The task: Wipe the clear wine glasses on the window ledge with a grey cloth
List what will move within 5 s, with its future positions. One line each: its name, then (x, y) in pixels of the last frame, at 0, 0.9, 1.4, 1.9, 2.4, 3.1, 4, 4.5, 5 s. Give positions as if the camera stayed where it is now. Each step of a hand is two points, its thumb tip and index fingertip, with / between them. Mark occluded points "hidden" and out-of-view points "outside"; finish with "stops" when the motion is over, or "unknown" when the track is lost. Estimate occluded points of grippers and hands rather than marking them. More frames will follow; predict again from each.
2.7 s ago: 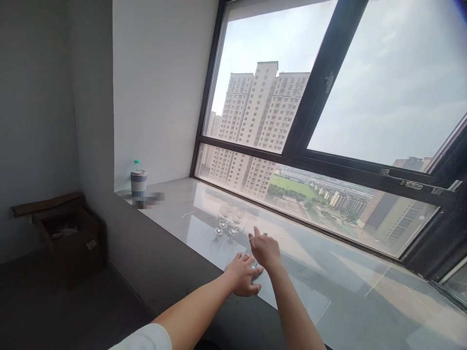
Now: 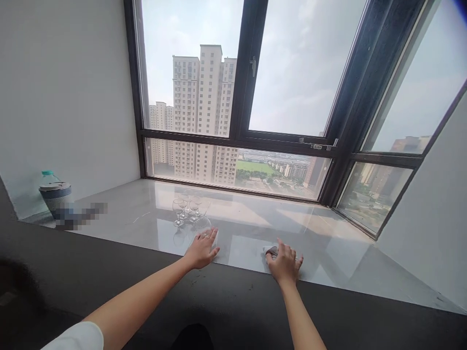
clear wine glass: (204, 229) (208, 230) (210, 230) (210, 229) (246, 217) (260, 209) (258, 213) stops
clear wine glass: (179, 211) (179, 211) (179, 211) (179, 211) (179, 211) (179, 211) (179, 210) (181, 218) (208, 221)
right hand: (272, 251)/(278, 241) (282, 254)/(276, 240) (282, 253)/(278, 240) (272, 248)/(274, 247) (278, 253)/(278, 242) stops

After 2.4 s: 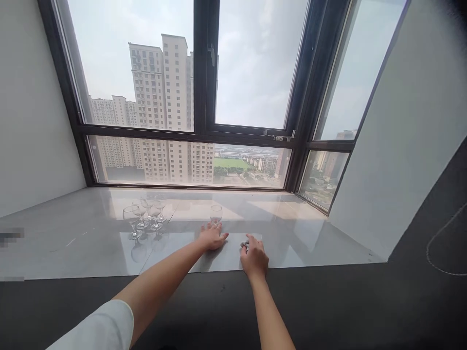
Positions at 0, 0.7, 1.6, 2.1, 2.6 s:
clear wine glass: (216, 215) (230, 205) (228, 210) stops
clear wine glass: (133, 220) (133, 220) (134, 220) (137, 230) (172, 227)
left hand: (229, 233)/(221, 222) (241, 223)/(234, 215) (144, 229)/(135, 231) (143, 238)/(139, 241) (178, 240)/(176, 243)

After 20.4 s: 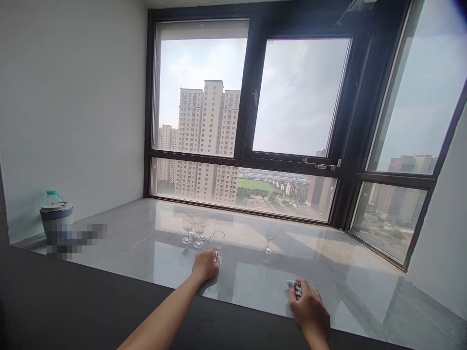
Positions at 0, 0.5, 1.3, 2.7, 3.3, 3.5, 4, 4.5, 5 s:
grey cloth: (295, 289) (295, 288) (295, 288) (298, 290) (281, 258) (250, 234) (229, 239) stops
clear wine glass: (217, 242) (218, 243) (218, 243) (236, 262) (237, 262) (238, 260) (235, 264) stops
left hand: (217, 259)/(215, 260) (217, 259)/(215, 260) (217, 259)/(215, 259) (235, 282)/(233, 279) stops
right hand: (297, 288)/(295, 282) (298, 287)/(296, 282) (297, 288)/(295, 283) (298, 287)/(299, 283) (281, 254)/(285, 252) (250, 231)/(259, 222) (232, 238)/(233, 231) (229, 239)/(234, 229) (220, 235)/(233, 223)

